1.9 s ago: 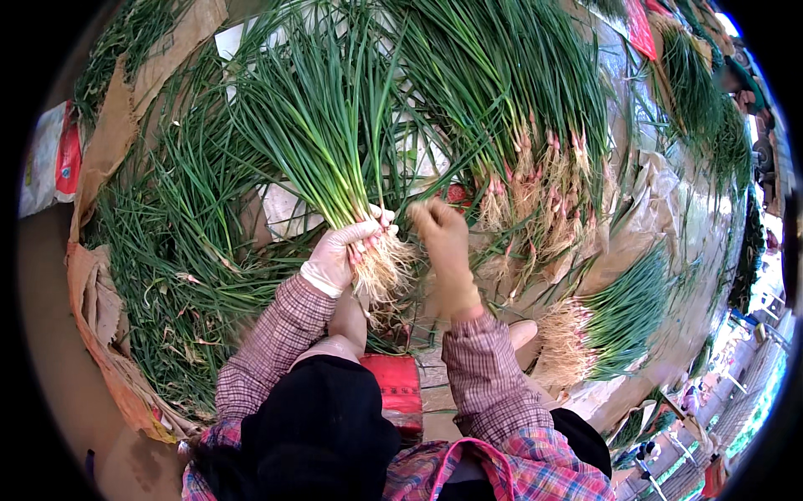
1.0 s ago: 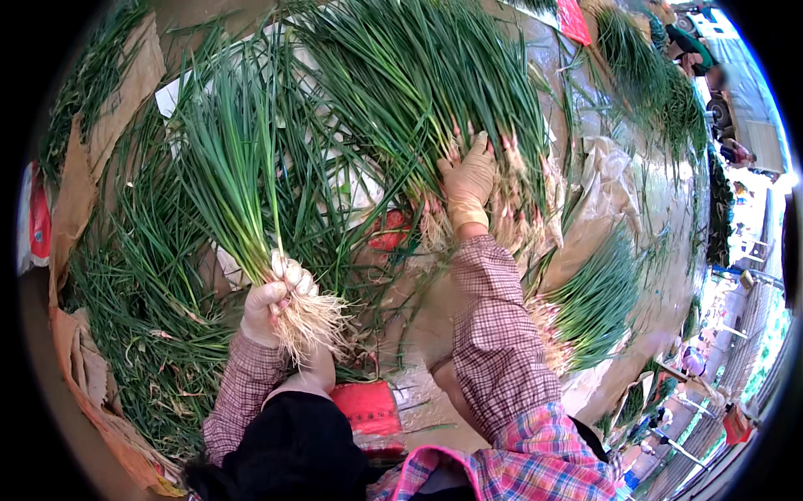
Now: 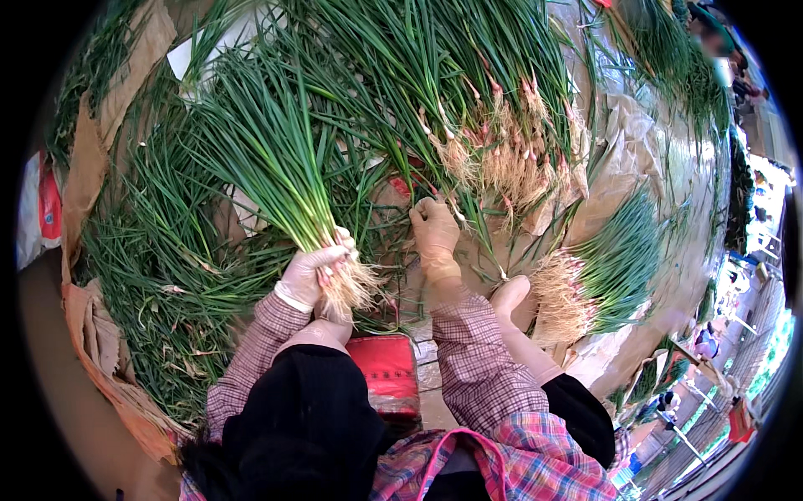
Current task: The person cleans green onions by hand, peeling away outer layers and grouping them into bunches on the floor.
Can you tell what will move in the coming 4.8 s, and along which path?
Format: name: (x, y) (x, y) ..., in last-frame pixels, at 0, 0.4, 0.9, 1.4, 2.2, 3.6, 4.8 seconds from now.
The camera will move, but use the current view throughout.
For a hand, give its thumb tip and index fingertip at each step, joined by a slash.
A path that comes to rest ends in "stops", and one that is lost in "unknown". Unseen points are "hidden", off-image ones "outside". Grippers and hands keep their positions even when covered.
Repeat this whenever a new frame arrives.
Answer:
bunch of green onions: (289, 188) (299, 200) (289, 210) (276, 214) (277, 211) (284, 212) (283, 213)
single green onion: hidden hidden (351, 174) (314, 188) hidden hidden hidden
left hand: (339, 249)/(345, 230) (341, 266)/(347, 257) (335, 269)/(341, 258) (310, 285)/(321, 267) (323, 263)/(330, 243) (314, 269)/(324, 252) (335, 275)/(338, 265)
right hand: (413, 207)/(420, 205) (373, 219)/(376, 208) (354, 240)/(353, 241) (384, 194)/(387, 190) (369, 167)/(374, 173) (330, 205)/(324, 213) (327, 235)/(330, 243)

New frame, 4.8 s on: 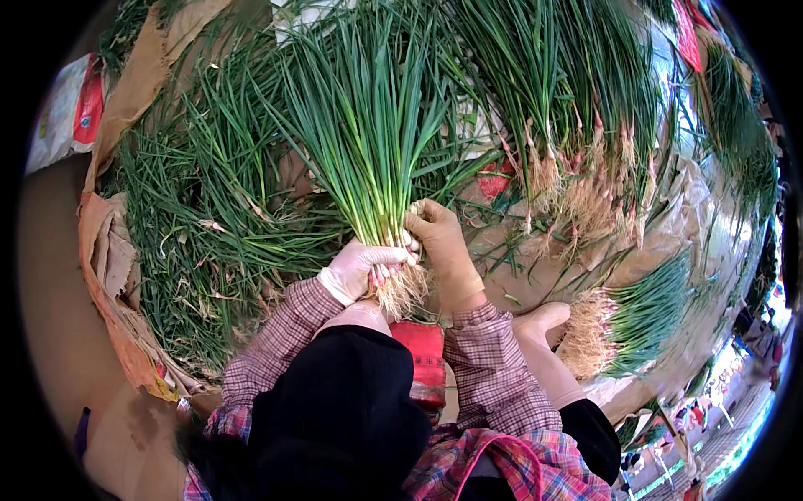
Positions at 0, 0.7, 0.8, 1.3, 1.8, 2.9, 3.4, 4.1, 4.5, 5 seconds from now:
bunch of green onions: (369, 175) (366, 167) (358, 162) (380, 164) (378, 160) (376, 139) (354, 124) (390, 153) (378, 151) (356, 165)
left hand: (407, 254)/(411, 244) (390, 251)/(391, 244) (381, 247)/(385, 237) (411, 238)/(421, 224) (400, 233)/(412, 227) (426, 208)/(433, 209) (372, 195)/(411, 157) (407, 230)/(424, 217) (376, 228)/(396, 216) (354, 246)/(369, 239)
right hand: (406, 211)/(406, 219) (424, 187)/(426, 197) (445, 223)/(447, 222) (423, 210)/(426, 209) (433, 184)/(430, 182) (426, 168)/(423, 173) (555, 148)/(564, 152) (482, 176)/(477, 174) (418, 130)/(415, 119) (485, 105)/(474, 105)

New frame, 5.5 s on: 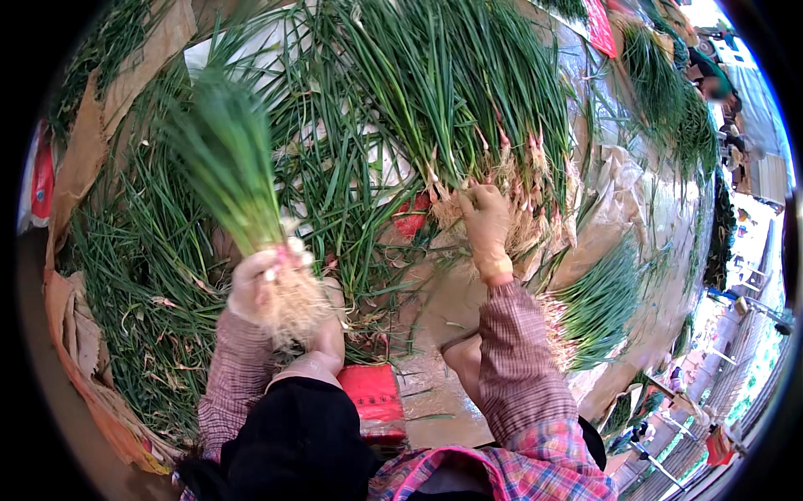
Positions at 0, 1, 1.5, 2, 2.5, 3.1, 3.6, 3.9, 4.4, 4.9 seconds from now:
bunch of green onions: (245, 207) (291, 222) (257, 224) (278, 213) (303, 216) (226, 233) (263, 224) (264, 226) (257, 224) (192, 244)
single green onion: hidden (372, 174) (308, 197) hidden hidden hidden hidden hidden hidden hidden
single green onion: hidden hidden hidden hidden (390, 151) (265, 176) hidden hidden hidden hidden
single green onion: hidden hidden hidden hidden hidden (369, 158) (352, 175) (350, 196) hidden hidden
left hand: (274, 257)/(297, 224) (334, 285)/(347, 265) (290, 277)/(303, 257) (323, 270)/(331, 255) (347, 275)/(357, 256) (253, 300)/(265, 267) (310, 279)/(317, 255) (315, 287)/(320, 260) (309, 283)/(316, 258) (228, 296)/(240, 254)
right hand: (464, 195)/(473, 196) (355, 239)/(344, 238) (378, 166)/(398, 162) (364, 204)/(358, 207) (384, 212)/(385, 220) (354, 194)/(368, 197) (349, 212)/(344, 219) (392, 209)/(391, 214) (343, 222)/(334, 225) (376, 79)/(388, 70)

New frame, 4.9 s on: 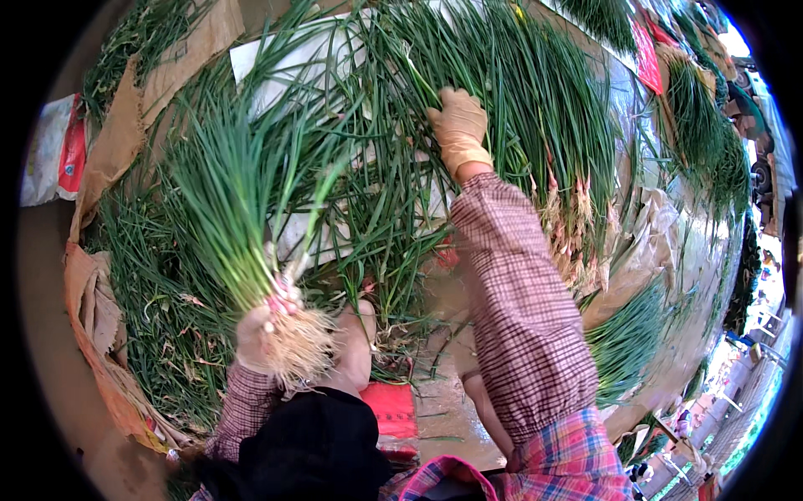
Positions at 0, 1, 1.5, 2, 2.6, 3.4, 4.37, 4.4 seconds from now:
bunch of green onions: (238, 250) (318, 246) (231, 267) (334, 236) (332, 237) (336, 236) stops
small handful of green onions: hidden hidden hidden (465, 171) (460, 176) (395, 212) hidden hidden
left hand: (270, 306)/(285, 265) (349, 315)/(364, 298) (250, 356)/(255, 263) (377, 286)/(389, 263) (375, 294)/(388, 264) (375, 295)/(380, 276) (380, 293)/(382, 279) (381, 293)/(383, 280)
right hand: (433, 107)/(446, 99) (389, 283)/(388, 270) (426, 230)/(428, 238) (444, 233)/(448, 233) (462, 236)/(466, 244) (394, 243)/(389, 231) (393, 225)/(397, 221) (393, 225)/(397, 221)

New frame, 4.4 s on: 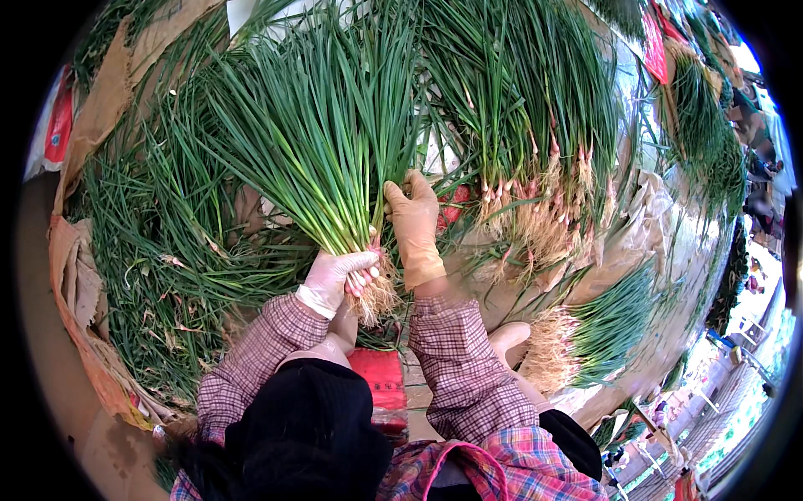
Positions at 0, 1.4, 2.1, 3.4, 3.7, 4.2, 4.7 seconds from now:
single green onion: hidden hidden hidden hidden hidden (418, 152) (418, 128)
left hand: (373, 252)/(375, 239) (356, 281)/(372, 239) (353, 252)/(369, 227) (353, 241)/(369, 211) (354, 245)/(368, 219) (371, 241)/(382, 231) (365, 250)/(376, 229)
right hand: (389, 181)/(393, 178) (439, 185)/(438, 188) (452, 169)/(446, 181) (517, 122)/(530, 122) (539, 131)/(541, 133) (414, 217)/(409, 209) (403, 158)/(406, 150)

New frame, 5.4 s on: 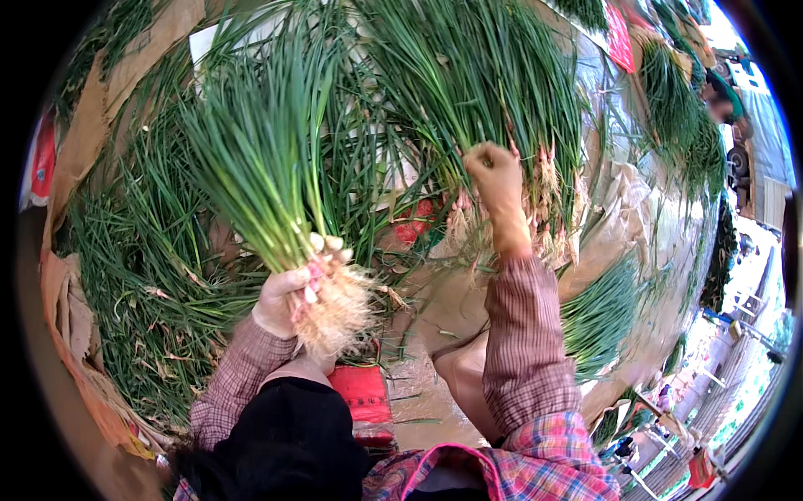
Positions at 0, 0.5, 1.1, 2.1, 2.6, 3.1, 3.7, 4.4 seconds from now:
bunch of green onions: (274, 213) (302, 216) (295, 207) (307, 208) (274, 216) (314, 208) (304, 207) (704, 391)
single green onion: hidden hidden hidden (398, 160) (342, 168) hidden hidden hidden
left hand: (307, 273)/(323, 239) (348, 269)/(357, 251) (328, 279)/(343, 251) (344, 280)/(367, 251) (292, 297)/(331, 242) (349, 274)/(363, 255) (306, 287)/(346, 182) (679, 388)/(673, 387)
right hand: (468, 157)/(470, 160) (383, 211)/(393, 203) (373, 198)/(369, 200) (377, 212)/(370, 212) (406, 165)/(422, 173) (372, 226)/(365, 227) (436, 234)/(418, 235) (683, 422)/(698, 411)

